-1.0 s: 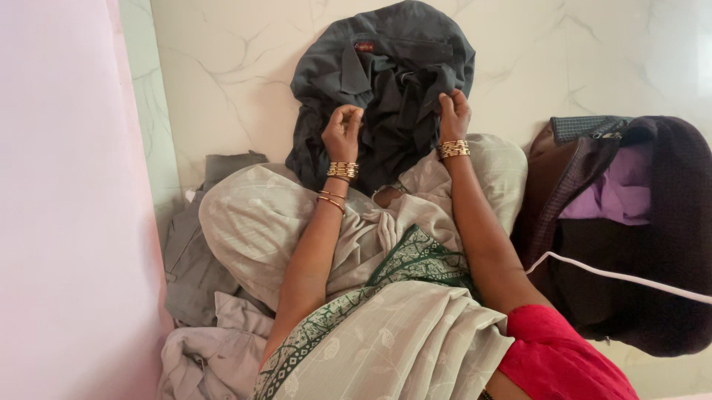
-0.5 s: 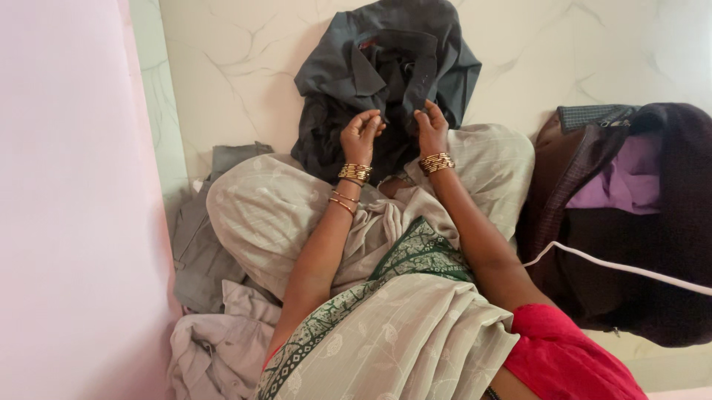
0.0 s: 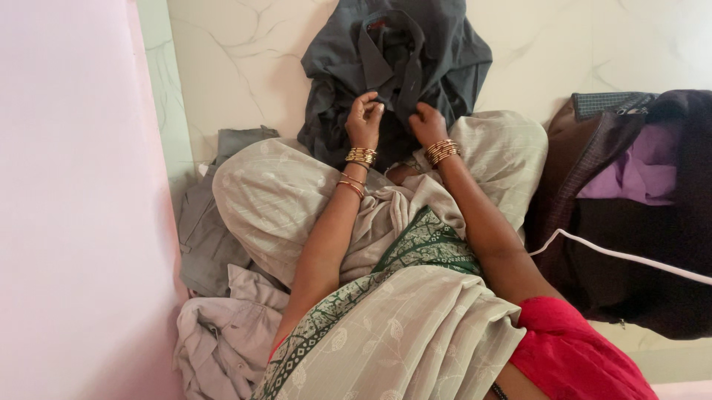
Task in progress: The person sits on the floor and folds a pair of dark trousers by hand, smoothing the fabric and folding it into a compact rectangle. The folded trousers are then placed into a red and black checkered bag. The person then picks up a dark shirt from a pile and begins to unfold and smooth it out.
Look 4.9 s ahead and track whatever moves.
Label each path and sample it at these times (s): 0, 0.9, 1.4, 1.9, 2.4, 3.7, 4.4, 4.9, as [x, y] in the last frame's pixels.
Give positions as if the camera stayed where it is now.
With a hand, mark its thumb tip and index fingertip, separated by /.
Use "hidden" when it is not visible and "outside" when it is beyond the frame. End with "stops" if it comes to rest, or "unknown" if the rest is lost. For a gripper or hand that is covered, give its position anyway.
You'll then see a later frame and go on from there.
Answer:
left hand: [380, 105]/[374, 95] [384, 106]/[377, 93] [388, 108]/[380, 96] [386, 109]/[383, 105] [372, 67]/[367, 59] [383, 114]/[379, 110] [407, 76]/[396, 77] [396, 81]/[391, 80]
right hand: [412, 115]/[417, 113] [410, 92]/[410, 86] [405, 101]/[405, 100] [449, 92]/[450, 90] [452, 92]/[454, 91] [446, 88]/[447, 87] [446, 88]/[445, 87] [430, 85]/[433, 80]

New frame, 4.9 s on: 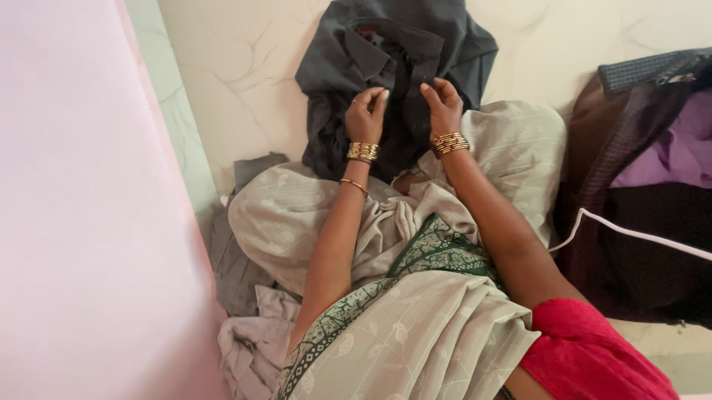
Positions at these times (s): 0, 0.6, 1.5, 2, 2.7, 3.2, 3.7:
dark grey collared shirt: [392, 76] [383, 85] [380, 88] [382, 87] [386, 86] stops
left hand: [386, 92]/[381, 90] [384, 111]/[381, 109] [390, 115]/[386, 109] [384, 113]/[382, 111] [384, 112]/[386, 112] [383, 110]/[387, 110] [382, 112]/[384, 116]
right hand: [424, 88]/[427, 82] [396, 109]/[400, 104] [391, 114]/[394, 109] [392, 114]/[395, 110] [390, 111]/[394, 107] [390, 114]/[393, 107] [388, 116]/[389, 110]

